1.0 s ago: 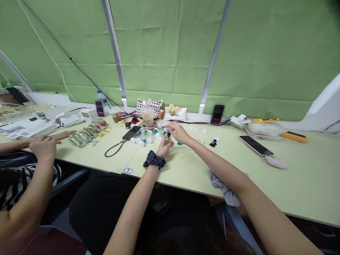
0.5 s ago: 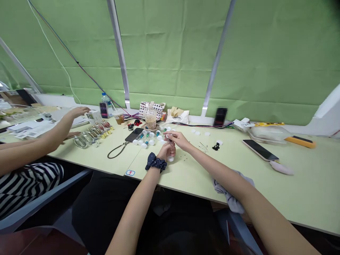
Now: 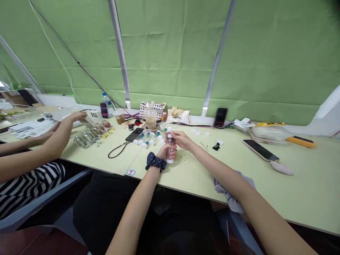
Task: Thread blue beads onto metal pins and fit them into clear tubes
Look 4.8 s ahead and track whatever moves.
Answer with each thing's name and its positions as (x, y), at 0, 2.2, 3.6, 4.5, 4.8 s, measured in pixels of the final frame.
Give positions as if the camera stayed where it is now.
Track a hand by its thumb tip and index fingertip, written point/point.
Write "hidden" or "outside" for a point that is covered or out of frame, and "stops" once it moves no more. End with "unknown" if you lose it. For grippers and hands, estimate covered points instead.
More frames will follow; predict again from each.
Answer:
clear tube with white cap: (171, 150) (173, 140) hidden hidden hidden
left hand: (175, 147)/(174, 149) (174, 151)/(175, 143) (182, 148)/(180, 140) (173, 148)/(173, 142) (173, 149)/(174, 143)
right hand: (172, 134)/(167, 134) (172, 133)/(175, 134) (184, 147)/(182, 143) (199, 142)/(199, 141) (200, 139)/(200, 137)

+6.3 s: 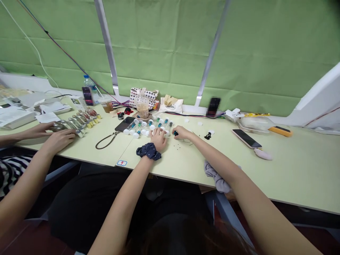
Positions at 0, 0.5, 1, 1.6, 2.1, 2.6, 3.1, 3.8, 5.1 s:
small black end piece: hidden hidden (177, 136) (174, 138) (171, 137) (173, 140) (173, 140) (173, 139) (169, 135)
left hand: (165, 139)/(167, 134) (172, 141)/(176, 137) (174, 138)/(180, 135) (174, 140)/(177, 137) (174, 139)/(174, 135) (177, 145)/(176, 140) (177, 145)/(176, 140) (176, 142)/(176, 138) (170, 136)/(170, 132)
right hand: (175, 138)/(173, 134) (180, 142)/(177, 141) (188, 136)/(185, 136) (194, 140)/(194, 140) (196, 135)/(194, 135) (183, 132)/(179, 132) (182, 133)/(178, 133) (175, 131)/(172, 132) (187, 145)/(182, 145)

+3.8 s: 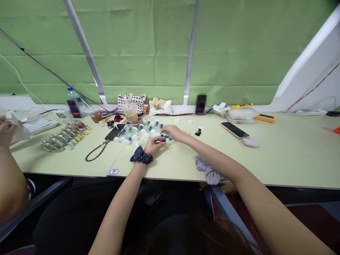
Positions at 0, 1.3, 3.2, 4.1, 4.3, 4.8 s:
left hand: (166, 144)/(166, 140) (159, 138)/(159, 134) stops
right hand: (164, 133)/(161, 134) (178, 145)/(173, 145) unknown

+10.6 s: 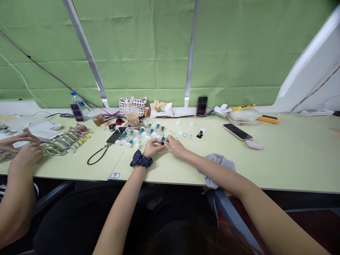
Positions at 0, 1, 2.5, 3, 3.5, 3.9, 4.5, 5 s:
left hand: (165, 147)/(162, 144) (166, 148)/(162, 145) (164, 145)/(161, 143) (164, 145)/(160, 143) (164, 146)/(162, 143) (164, 145)/(162, 143) (163, 144)/(163, 143) (159, 139)/(158, 140)

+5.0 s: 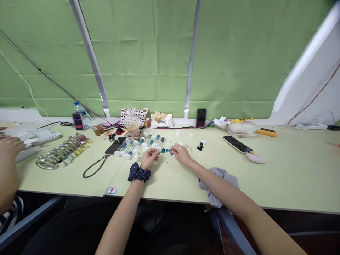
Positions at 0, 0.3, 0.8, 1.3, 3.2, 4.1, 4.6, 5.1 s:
small black end piece: hidden hidden (200, 145) (200, 145) hidden (161, 152) (163, 151) (165, 152)
right hand: (172, 151)/(170, 153) (182, 149)/(180, 150) (184, 152)/(182, 152) (180, 148)/(179, 145) (198, 148)/(196, 147) (165, 157)/(164, 156) (167, 153)/(165, 151) (167, 158)/(166, 156)

